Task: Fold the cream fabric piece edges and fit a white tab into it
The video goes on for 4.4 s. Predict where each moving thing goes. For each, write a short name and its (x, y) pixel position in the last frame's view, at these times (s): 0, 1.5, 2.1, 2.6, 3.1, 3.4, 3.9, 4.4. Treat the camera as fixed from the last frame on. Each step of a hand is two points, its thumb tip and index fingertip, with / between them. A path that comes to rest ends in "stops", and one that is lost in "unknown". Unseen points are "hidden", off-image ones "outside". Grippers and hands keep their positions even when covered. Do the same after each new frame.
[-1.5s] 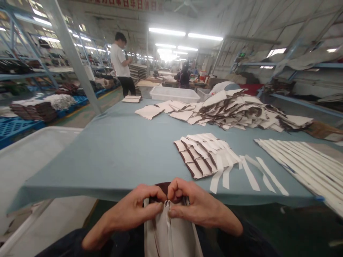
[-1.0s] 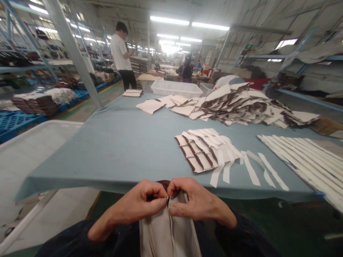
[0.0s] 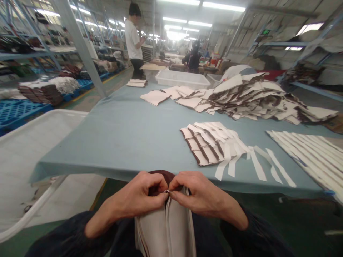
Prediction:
cream fabric piece with brown lining: (165, 221) (178, 229) (172, 229) (161, 181) (179, 188) (177, 212) (173, 219) (181, 222)
left hand: (161, 194)/(159, 199) (165, 198)/(170, 199) (162, 200)/(156, 209) unknown
right hand: (171, 194)/(169, 193) (175, 198)/(175, 199) (174, 200)/(171, 203) (163, 213)/(164, 206) (178, 199)/(179, 186) (183, 197)/(184, 183) (187, 201)/(192, 195) (178, 204)/(180, 203)

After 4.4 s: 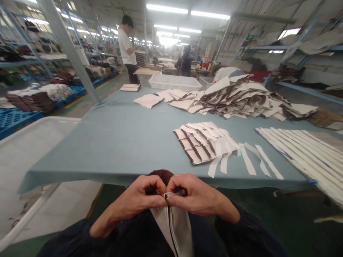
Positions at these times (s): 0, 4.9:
cream fabric piece with brown lining: (170, 218) (172, 186)
left hand: (168, 203)/(161, 201) (183, 162)/(179, 164)
right hand: (167, 200)/(170, 200) (184, 148)/(186, 148)

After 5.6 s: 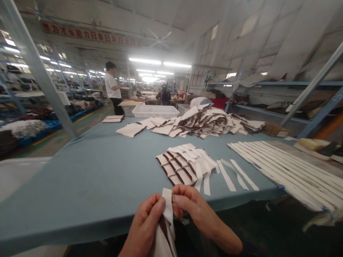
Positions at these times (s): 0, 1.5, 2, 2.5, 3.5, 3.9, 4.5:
cream fabric piece with brown lining: (162, 239) (153, 256) outside (150, 238) (140, 251) outside outside
white fabric tab strip: (168, 206) (153, 211) (164, 225) (155, 224) (145, 222) (142, 224) (142, 227)
left hand: (168, 197)/(169, 214) (150, 203)/(155, 203) (147, 238)/(145, 251) (145, 222)/(149, 233) (136, 219)/(140, 232) (133, 221)/(135, 239) (131, 233)/(135, 238)
right hand: (172, 195)/(171, 200) (148, 199)/(147, 203) (161, 209)/(165, 223) (153, 217)/(156, 230) (143, 218)/(146, 225) (138, 221)/(145, 229) (137, 225)/(144, 230)

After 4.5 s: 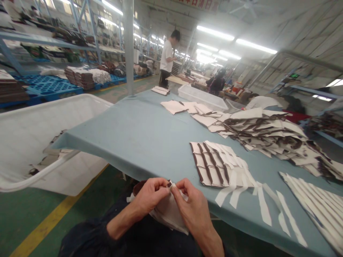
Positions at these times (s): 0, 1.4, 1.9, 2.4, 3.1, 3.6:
cream fabric piece with brown lining: (166, 208) (181, 194) (196, 215) (199, 219) (208, 224) (199, 221)
white fabric tab strip: (176, 191) (194, 204) (210, 220) (206, 223) (204, 219) (204, 227)
left hand: (170, 190)/(169, 195) (187, 193)/(184, 197) (202, 197)/(197, 202) (199, 196)/(195, 199) (192, 196)/(208, 205) (190, 193)/(195, 197)
right hand: (174, 186)/(175, 193) (190, 180)/(197, 197) (205, 196)/(198, 177) (201, 203)/(202, 204) (209, 204)/(203, 202) (208, 203)/(202, 203)

